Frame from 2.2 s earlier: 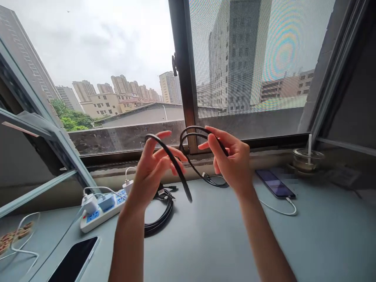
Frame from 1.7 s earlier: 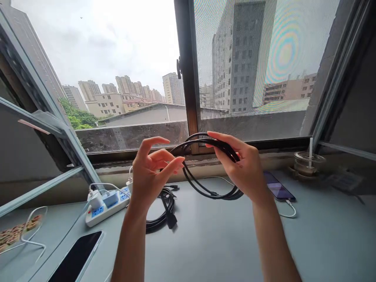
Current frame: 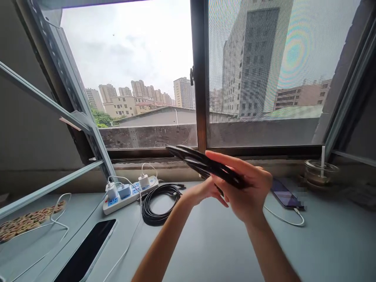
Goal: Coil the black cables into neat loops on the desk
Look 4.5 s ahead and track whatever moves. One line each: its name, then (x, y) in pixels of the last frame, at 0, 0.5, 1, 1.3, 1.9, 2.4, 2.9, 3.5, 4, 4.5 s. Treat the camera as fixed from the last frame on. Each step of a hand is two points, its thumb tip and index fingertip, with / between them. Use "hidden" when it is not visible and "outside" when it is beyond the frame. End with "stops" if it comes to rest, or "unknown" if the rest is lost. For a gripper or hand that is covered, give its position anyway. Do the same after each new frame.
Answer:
black HDMI cable: (209, 167) (209, 143) (205, 159) (210, 163) (210, 166) (210, 175) (211, 163) (214, 165) (212, 170) (212, 169)
right hand: (218, 177)/(208, 158) (224, 147)/(220, 141) (212, 150)/(217, 131) (216, 149)/(218, 135) (219, 148)/(217, 140) (213, 155)/(209, 150) (222, 145)/(222, 137) (227, 143)/(223, 140) (224, 146)/(215, 142) (221, 148)/(214, 141)

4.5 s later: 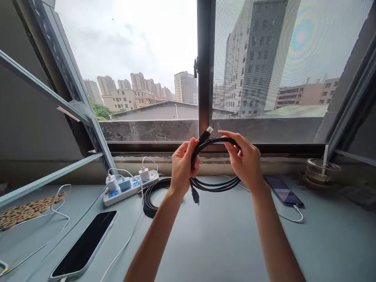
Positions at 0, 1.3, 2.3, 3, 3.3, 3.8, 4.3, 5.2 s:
black HDMI cable: (216, 164) (201, 168) (222, 181) (219, 176) (212, 172) (225, 168) (221, 163) (213, 190)
left hand: (195, 137)/(198, 147) (197, 146)/(192, 159) (213, 150)/(202, 172) (203, 143)/(196, 170) (204, 144)/(194, 167) (219, 161)/(204, 175) (209, 162)/(206, 172) (202, 184)/(198, 182)
right hand: (225, 142)/(219, 135) (206, 149)/(213, 159) (212, 160)/(210, 156) (227, 142)/(231, 138) (217, 150)/(220, 147) (226, 146)/(225, 143) (227, 143)/(229, 139) (218, 177)/(219, 175)

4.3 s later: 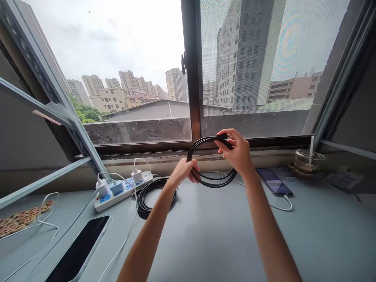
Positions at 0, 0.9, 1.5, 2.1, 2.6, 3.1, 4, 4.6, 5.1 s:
black HDMI cable: (212, 161) (208, 187) (206, 186) stops
black HDMI cable: (156, 196) (156, 196) (156, 196) (157, 196) (158, 195) (157, 195) (159, 176) (144, 148) (173, 153)
left hand: (200, 161)/(198, 171) (196, 182)/(193, 181) (169, 176)/(164, 183) (169, 178)/(168, 177) (160, 180)/(165, 177) (161, 183)/(166, 177) (167, 166)/(168, 160) (132, 134)/(121, 142) (171, 140)/(161, 146)
right hand: (216, 141)/(218, 137) (212, 174)/(213, 172) (213, 174)/(215, 172) (214, 173)/(215, 172) (214, 174)/(215, 172) (214, 173)/(215, 172) (213, 173)/(215, 172) (199, 164)/(198, 172) (209, 135)/(192, 140)

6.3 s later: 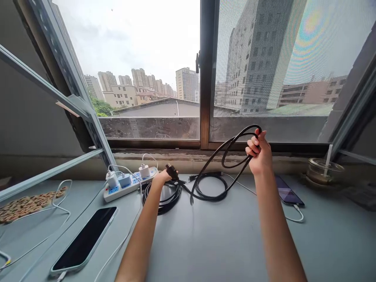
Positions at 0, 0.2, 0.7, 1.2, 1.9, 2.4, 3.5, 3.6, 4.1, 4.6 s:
black HDMI cable: (223, 163) (220, 176) (208, 192) (208, 192) (217, 185) (219, 172) (210, 165) (204, 160) (202, 152) (224, 162)
left hand: (178, 175)/(176, 173) (177, 178)/(175, 176) (187, 179)/(181, 185) (190, 183)/(184, 184) (185, 159)/(177, 164) (173, 142)/(165, 148) (189, 136)/(181, 134) (181, 133)/(173, 132) (179, 132)/(172, 136) (191, 136)/(191, 131)
right hand: (262, 131)/(253, 134) (256, 134)/(246, 139) (226, 154)/(221, 157) (226, 156)/(221, 160) (249, 149)/(244, 152) (279, 130)/(266, 134) (232, 150)/(231, 140) (233, 152)/(231, 142) (226, 143)/(228, 140) (265, 131)/(261, 125)

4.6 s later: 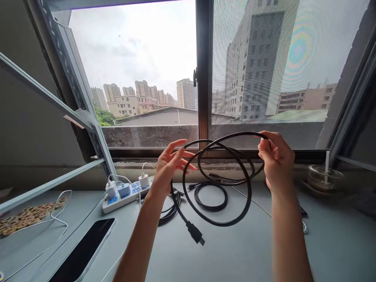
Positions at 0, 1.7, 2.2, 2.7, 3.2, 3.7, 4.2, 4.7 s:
black HDMI cable: (220, 172) (226, 172) (219, 172) (212, 173) (216, 170) (215, 164) (219, 164) (223, 175)
left hand: (188, 147)/(188, 142) (202, 174)/(201, 173) (188, 161)/(190, 174) (192, 154)/(189, 164) (155, 146)/(154, 160) (168, 146)/(161, 173) (186, 149)/(184, 158) (203, 158)/(193, 166)

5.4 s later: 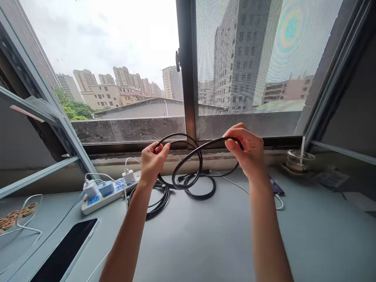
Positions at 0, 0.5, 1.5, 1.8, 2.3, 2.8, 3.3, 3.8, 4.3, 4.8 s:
black HDMI cable: (191, 162) (191, 160) (205, 176) (199, 172) (187, 180) (200, 169) (196, 167) (199, 154) (191, 160) (196, 154)
left hand: (172, 145)/(161, 153) (152, 143)/(141, 151) (159, 146)/(152, 159) (148, 138)/(147, 156) (161, 137)/(159, 162) (168, 142)/(165, 161) (176, 143)/(165, 165) (184, 146)/(180, 156) (173, 143)/(163, 167) (173, 144)/(175, 165)
right hand: (223, 139)/(221, 140) (268, 130)/(271, 128) (258, 138)/(258, 141) (244, 144)/(243, 147) (196, 162)/(196, 165) (212, 141)/(207, 138) (206, 140)/(202, 141) (226, 129)/(222, 125) (208, 139)/(204, 127) (212, 144)/(212, 125)

